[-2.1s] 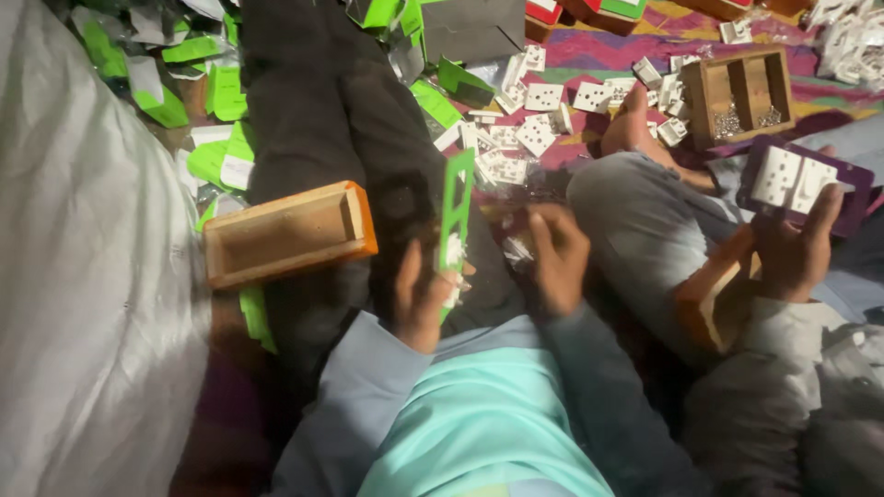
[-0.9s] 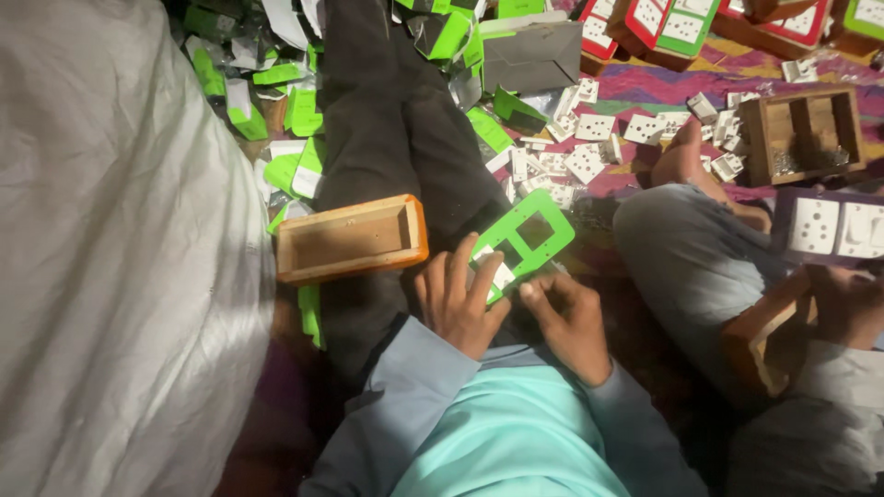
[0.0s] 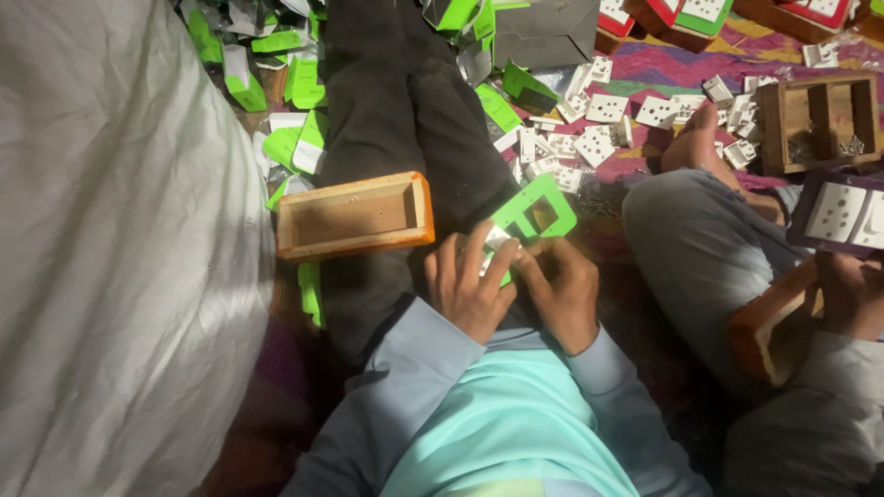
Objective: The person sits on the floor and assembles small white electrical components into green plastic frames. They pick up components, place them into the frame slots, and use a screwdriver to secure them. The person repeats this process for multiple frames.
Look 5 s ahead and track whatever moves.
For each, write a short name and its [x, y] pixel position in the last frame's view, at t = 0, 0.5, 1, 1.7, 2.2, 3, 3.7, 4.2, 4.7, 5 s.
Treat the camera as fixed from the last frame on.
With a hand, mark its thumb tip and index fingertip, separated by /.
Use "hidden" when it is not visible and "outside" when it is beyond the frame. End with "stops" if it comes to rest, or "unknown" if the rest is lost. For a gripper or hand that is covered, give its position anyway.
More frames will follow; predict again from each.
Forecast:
green plastic switch frame with white modules: [522, 229] [525, 230] [515, 229] [502, 235] [478, 259] [435, 257] [419, 233] [445, 246] [445, 255] [438, 258]
left hand: [508, 283]/[513, 244] [509, 280]/[518, 245] [506, 278]/[501, 259] [494, 280]/[487, 255] [468, 295]/[470, 236] outside outside outside [469, 281]/[457, 267] [459, 289]/[448, 268]
right hand: [520, 255]/[526, 257] [519, 262]/[524, 260] [508, 261]/[549, 218] [502, 268]/[521, 244] [498, 300]/[520, 268] [841, 249]/[842, 220] [579, 285]/[604, 256] [550, 275]/[569, 263] [568, 279]/[578, 276] [715, 278]/[722, 263]

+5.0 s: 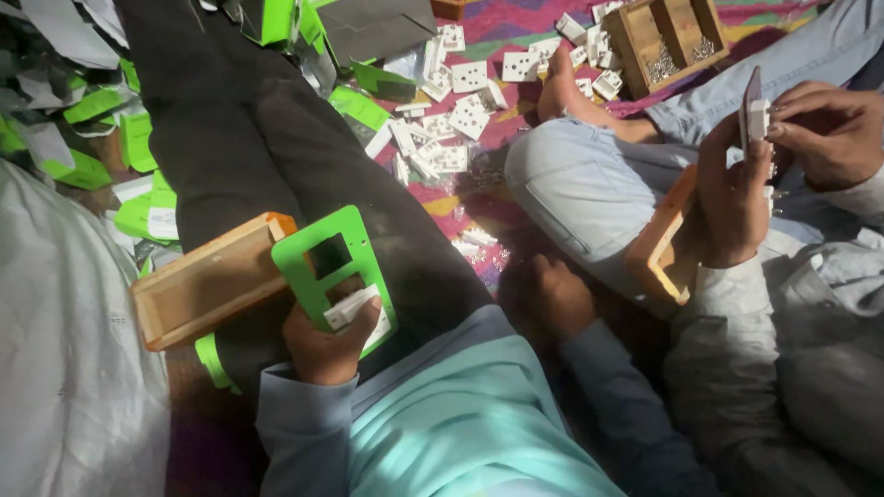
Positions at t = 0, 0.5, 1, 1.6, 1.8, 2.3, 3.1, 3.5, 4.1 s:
green plastic switch frame with white modules: [337, 280] [343, 277] [352, 276] [357, 276] [361, 276] [376, 276] [399, 277] [400, 278] [407, 278]
small screwdriver: hidden hidden [442, 314] [441, 316] [443, 315] [449, 315] [460, 313] stops
left hand: [370, 305]/[351, 287] [377, 301]/[364, 291] [384, 302]/[366, 289] [389, 298]/[368, 286] [390, 300]/[370, 287] [395, 300]/[376, 282] [405, 300]/[393, 287] stops
right hand: [615, 210]/[617, 193] [527, 278]/[524, 253] [455, 331]/[444, 303] [455, 334]/[446, 307] [457, 333]/[447, 306] [468, 340]/[454, 308] [469, 323]/[467, 305] [469, 325]/[472, 313] [465, 318]/[467, 304]

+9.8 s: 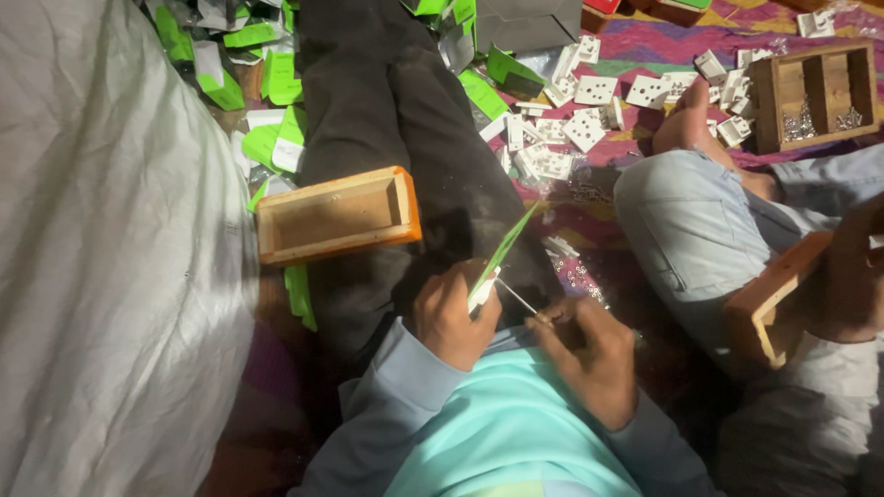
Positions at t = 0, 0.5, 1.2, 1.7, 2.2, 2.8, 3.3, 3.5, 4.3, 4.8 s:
green plastic switch frame with white modules: [500, 257] [501, 257] [501, 257] [498, 254] [498, 254] [473, 257] [430, 245] [448, 243] [453, 238] [457, 239]
small screwdriver: [539, 315] [541, 307] [543, 310] [542, 306] [537, 304] [521, 301] [512, 299] [513, 301] [522, 300] [522, 297]
left hand: [491, 286]/[490, 268] [492, 284]/[491, 267] [492, 285]/[490, 267] [492, 283]/[488, 266] [493, 284]/[489, 264] [476, 279]/[460, 262] [450, 265]/[431, 250] [459, 275]/[440, 258] [475, 273]/[453, 251] [476, 272]/[453, 252]
right hand: [533, 326]/[550, 307] [537, 319]/[550, 292] [537, 319]/[547, 298] [538, 319]/[553, 297] [539, 313]/[543, 299] [527, 310]/[534, 306] [519, 320]/[523, 306] [523, 324]/[528, 316] [541, 322]/[542, 308] [543, 328]/[542, 312]

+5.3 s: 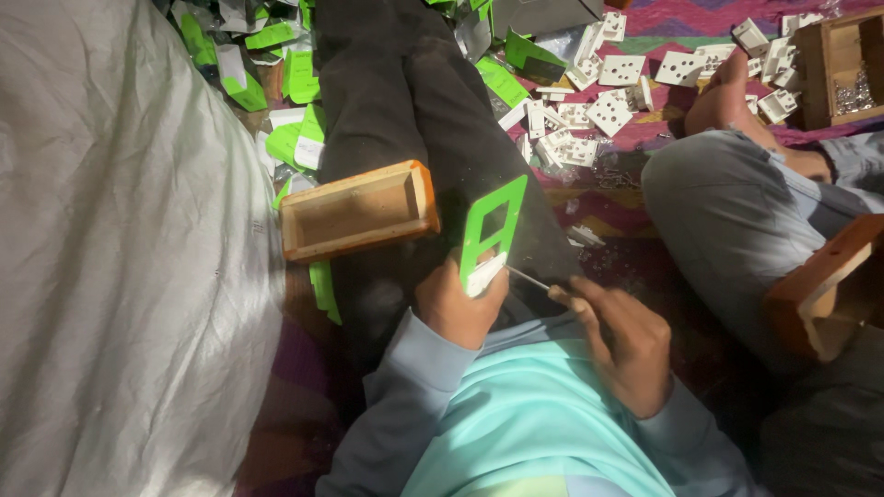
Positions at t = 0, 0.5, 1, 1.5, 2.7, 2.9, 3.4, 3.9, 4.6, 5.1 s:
green plastic switch frame with white modules: [490, 236] [497, 238] [505, 243] [499, 248] [492, 239] [499, 231] [461, 232] [503, 246] [513, 249] [514, 250]
small screwdriver: [552, 291] [552, 294] [555, 297] [540, 306] hidden hidden hidden hidden hidden hidden
left hand: [503, 268]/[485, 244] [506, 269]/[494, 252] [509, 271]/[499, 257] [507, 275]/[499, 263] [513, 281]/[468, 225] [516, 275]/[460, 206] [486, 274]/[459, 184] [478, 262]/[513, 231] [500, 265]/[523, 224] [505, 270]/[525, 223]
right hand: [569, 304]/[574, 278] [558, 309]/[569, 287] [554, 306]/[557, 288] [534, 318]/[541, 292] [627, 302]/[634, 293] [606, 278]/[603, 273] [597, 260]/[596, 263] [522, 263]/[515, 253] [525, 255]/[520, 248] [527, 254]/[521, 250]

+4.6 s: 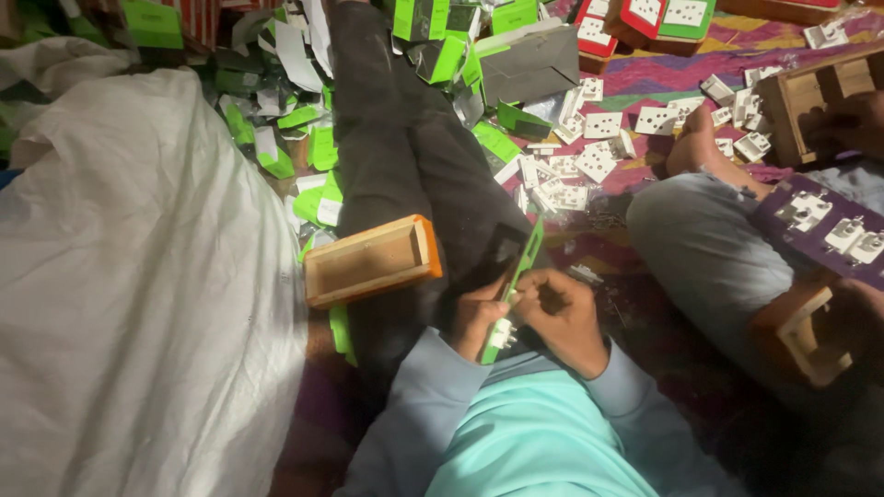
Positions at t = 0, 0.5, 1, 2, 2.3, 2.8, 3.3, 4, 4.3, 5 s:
green plastic switch frame with white modules: [512, 290] [514, 291] [517, 297] [494, 281] [495, 284] [487, 286] [531, 279] [527, 271] [525, 287] [510, 317]
white rectangular switch module: hidden hidden hidden hidden hidden hidden hidden [600, 281] [553, 295] [527, 314]
left hand: [501, 305]/[522, 267] [506, 309]/[523, 266] [505, 314]/[522, 268] [506, 299]/[484, 254] [507, 296]/[485, 253] [499, 299]/[487, 260] [556, 327]/[497, 236] [521, 323]/[519, 235] [532, 327]/[519, 244] [532, 342]/[528, 263]
right hand: [523, 295]/[519, 289] [526, 294]/[520, 291] [526, 295]/[523, 291] [508, 302]/[496, 292] [503, 297]/[494, 291] [500, 302]/[493, 292] [588, 278]/[593, 265] [604, 303]/[596, 291] [574, 311]/[570, 295] [535, 291]/[529, 265]

